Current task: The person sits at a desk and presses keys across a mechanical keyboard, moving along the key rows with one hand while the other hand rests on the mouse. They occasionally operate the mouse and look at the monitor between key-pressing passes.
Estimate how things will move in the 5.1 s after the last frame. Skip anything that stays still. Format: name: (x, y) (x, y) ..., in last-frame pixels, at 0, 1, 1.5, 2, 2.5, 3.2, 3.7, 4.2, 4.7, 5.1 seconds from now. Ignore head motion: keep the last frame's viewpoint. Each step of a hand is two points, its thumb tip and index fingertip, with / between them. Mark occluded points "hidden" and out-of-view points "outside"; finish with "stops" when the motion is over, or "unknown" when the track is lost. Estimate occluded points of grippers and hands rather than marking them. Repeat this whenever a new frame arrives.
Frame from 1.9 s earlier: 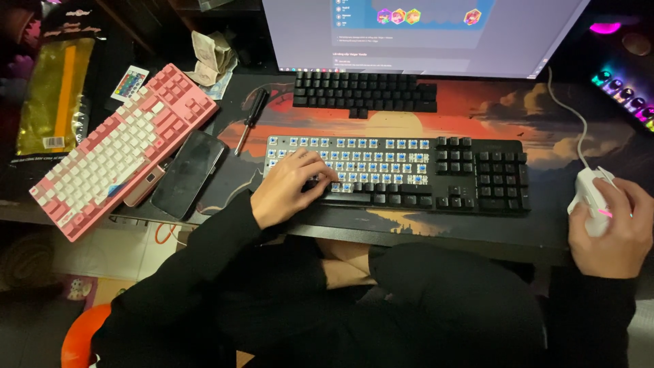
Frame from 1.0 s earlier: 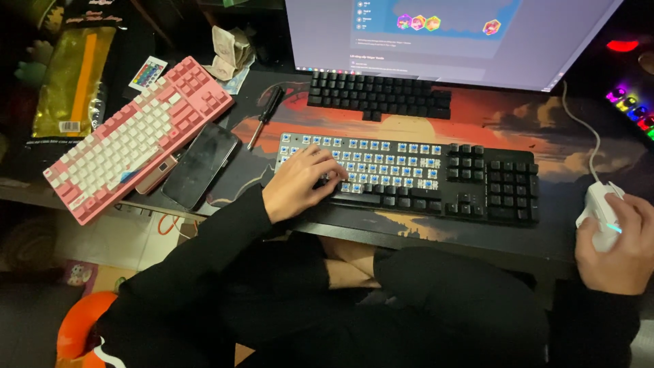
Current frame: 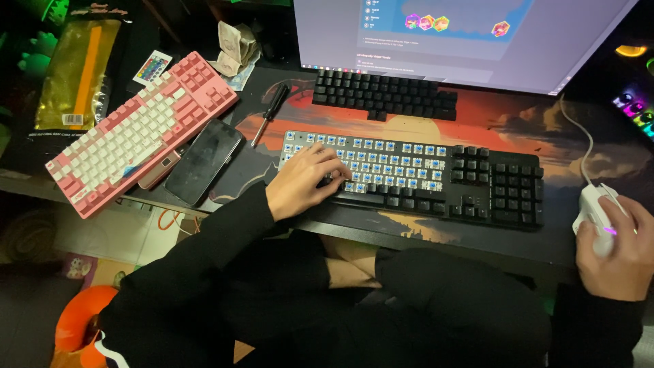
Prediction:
white wired computer mouse: (600, 218) (607, 222) (617, 223) (605, 224) (606, 224) (611, 223) stops
right hand: (591, 227)/(604, 204) (599, 233)/(615, 206) (606, 231)/(625, 207) (602, 235)/(615, 210) (598, 235)/(613, 208) (604, 235)/(619, 210) (598, 232)/(617, 207) (601, 234)/(618, 209) (600, 230)/(620, 206) (601, 229)/(621, 205)

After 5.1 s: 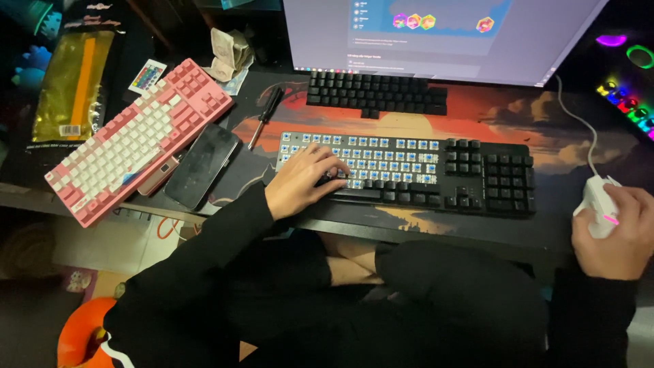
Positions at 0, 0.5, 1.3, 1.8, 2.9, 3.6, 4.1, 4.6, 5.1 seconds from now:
white wired computer mouse: (601, 206) (598, 205) (620, 201) (629, 204) (628, 205) (630, 204) (628, 206) (618, 201) (616, 199)
right hand: (591, 215)/(609, 191) (590, 212)/(606, 188) (604, 206)/(627, 183) (607, 208)/(634, 183) (608, 209)/(632, 183) (610, 208)/(634, 183) (606, 207)/(632, 182) (601, 206)/(625, 178) (599, 205)/(620, 178)

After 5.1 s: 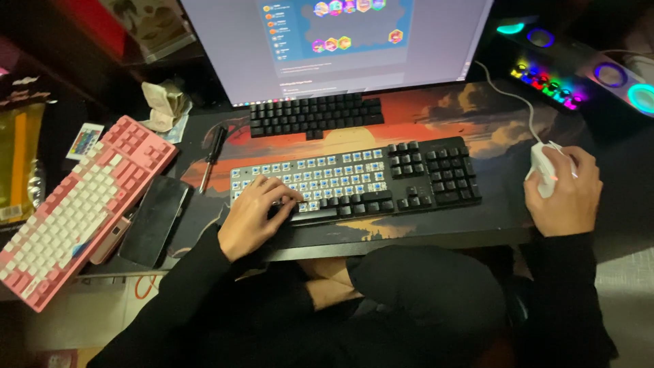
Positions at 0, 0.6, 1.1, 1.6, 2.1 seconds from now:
white wired computer mouse: (547, 170) (540, 170) (522, 175) stops
right hand: (535, 178)/(544, 150) (531, 176)/(539, 151) (520, 184)/(519, 160) (520, 185)/(519, 157) (519, 183)/(520, 155)

